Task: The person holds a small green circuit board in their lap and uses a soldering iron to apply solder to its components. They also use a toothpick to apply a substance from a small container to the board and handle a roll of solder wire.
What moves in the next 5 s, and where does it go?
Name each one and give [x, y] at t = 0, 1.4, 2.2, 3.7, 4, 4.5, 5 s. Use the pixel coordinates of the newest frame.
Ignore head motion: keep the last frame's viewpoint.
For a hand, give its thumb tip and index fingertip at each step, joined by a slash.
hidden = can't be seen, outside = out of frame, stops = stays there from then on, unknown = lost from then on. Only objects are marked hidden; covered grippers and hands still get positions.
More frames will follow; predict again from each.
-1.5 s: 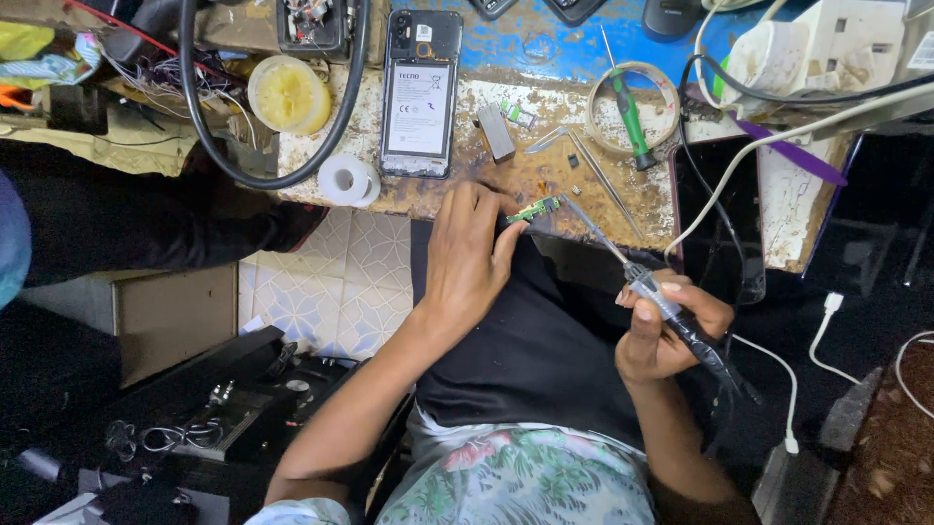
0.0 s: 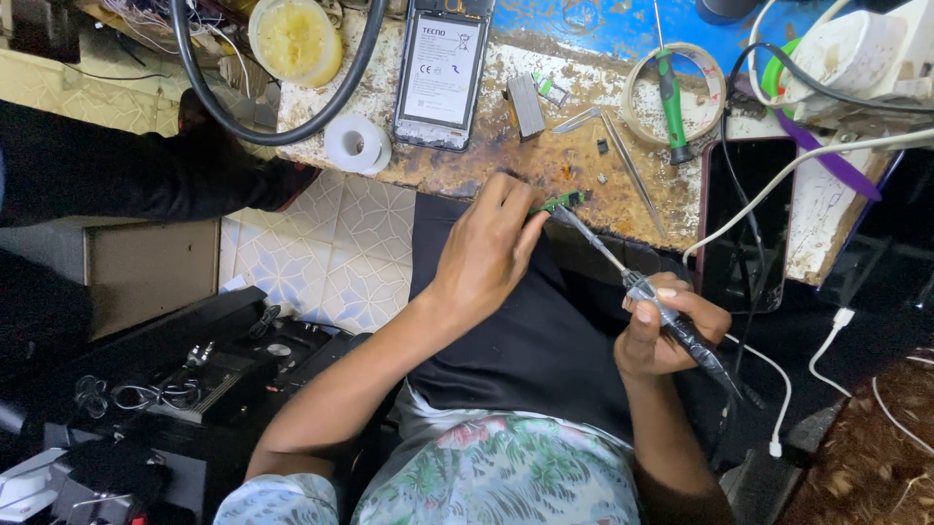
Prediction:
small green circuit board: [560, 203] [556, 203] [558, 202] [573, 228] [573, 232] [573, 214] [568, 213]
soldering iron with black handle: [652, 299] [645, 303] [647, 304] [683, 315] [682, 316] [682, 314] [675, 310]
left hand: [544, 213]/[536, 211] [542, 215]/[535, 209] [541, 215]/[536, 209] [550, 234]/[552, 237] [547, 238]/[544, 243] [546, 226]/[543, 233] [546, 227]/[542, 240]
right hand: [647, 303]/[667, 297] [638, 309]/[656, 303] [638, 308]/[657, 301] [687, 329]/[701, 313] [685, 326]/[699, 313] [690, 326]/[700, 311] [674, 310]/[682, 300]

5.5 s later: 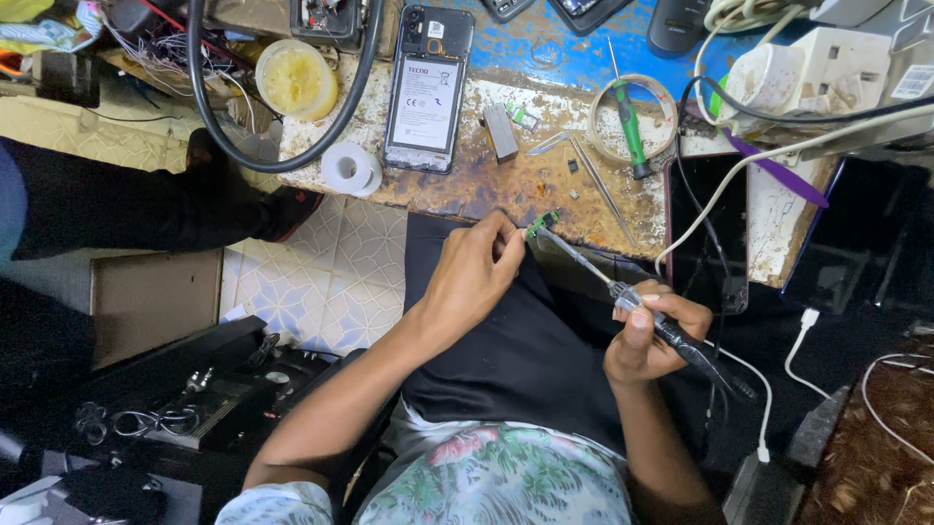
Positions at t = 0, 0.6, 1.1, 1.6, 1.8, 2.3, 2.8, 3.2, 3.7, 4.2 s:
soldering iron with black handle: [642, 309] [644, 309] [644, 309] [644, 309] [642, 307] [688, 322] [657, 317] [645, 315] stops
left hand: [520, 237]/[513, 253] [528, 246]/[523, 256] [526, 244]/[523, 256] [527, 244]/[524, 255] [526, 244]/[524, 255] [539, 231]/[532, 245] stops
right hand: [642, 309]/[647, 301] [643, 307]/[651, 301] [643, 308]/[650, 301] [644, 307]/[651, 300] [642, 306]/[649, 298] [704, 328]/[711, 319] [665, 323]/[674, 311] [649, 321]/[659, 310] stops

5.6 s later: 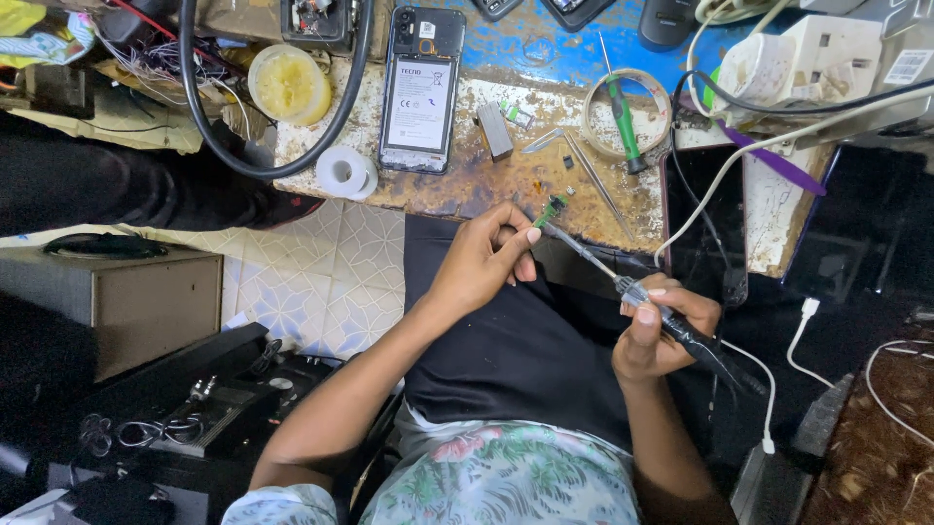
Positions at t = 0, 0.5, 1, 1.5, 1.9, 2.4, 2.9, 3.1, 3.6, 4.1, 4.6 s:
small green circuit board: [547, 214] [548, 214] [546, 217] [547, 220] [548, 219] [547, 217] [552, 241] [536, 203] [542, 214] stops
soldering iron with black handle: [647, 305] [700, 327] [663, 316] [646, 310] [643, 308] [641, 308] [670, 370] [680, 333] [652, 324] [654, 321] [641, 307]
left hand: [536, 233]/[533, 244] [535, 230]/[526, 247] [534, 234]/[531, 244] [534, 237]/[530, 244] [533, 237]/[529, 244] [533, 238]/[529, 245] [538, 254]/[529, 270] [527, 222]/[516, 239] [526, 231]/[525, 237] stops
right hand: [648, 306]/[655, 297] [717, 333]/[725, 325] [669, 322]/[683, 310] [642, 313]/[655, 302] [641, 310]/[653, 302] [638, 308]/[648, 302] [694, 384]/[707, 374] [702, 357]/[714, 348] [654, 331]/[669, 319] [656, 326]/[670, 316] [636, 310]/[645, 299]

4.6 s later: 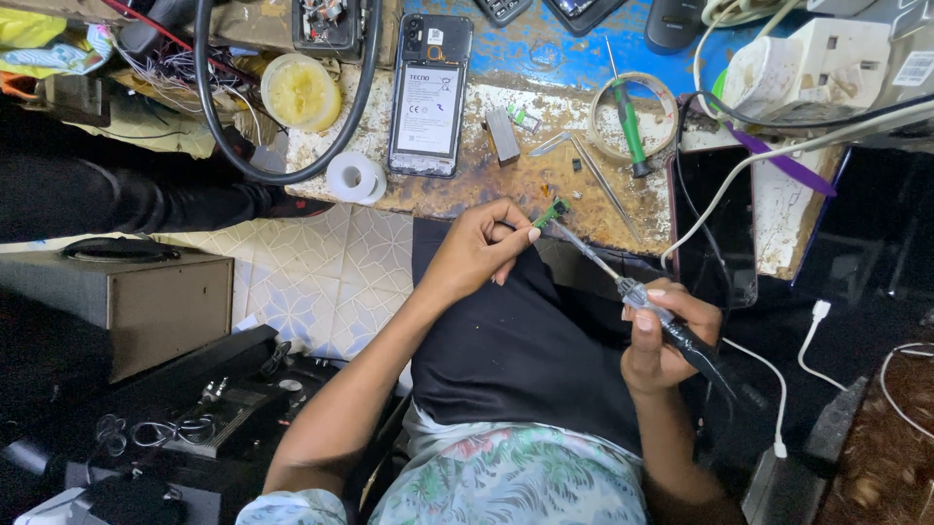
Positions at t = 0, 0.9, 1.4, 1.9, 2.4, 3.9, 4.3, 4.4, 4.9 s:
small green circuit board: [549, 216] [548, 216] [548, 216] [545, 215] [517, 205] [519, 209] [517, 213] [524, 215] [519, 225]
soldering iron with black handle: [649, 308] [643, 305] [643, 305] [651, 310] [700, 333] hidden hidden hidden hidden
left hand: [534, 234]/[532, 238] [533, 235]/[532, 240] [532, 235]/[531, 239] [529, 235]/[528, 241] [503, 216]/[490, 238] [501, 206]/[480, 245] [495, 219]/[476, 251] [496, 222]/[476, 255] [500, 237]/[475, 268]
right hand: [644, 311]/[654, 299] [639, 304]/[646, 294] [640, 306]/[646, 296] [650, 313]/[658, 301] [712, 348]/[727, 333] unknown

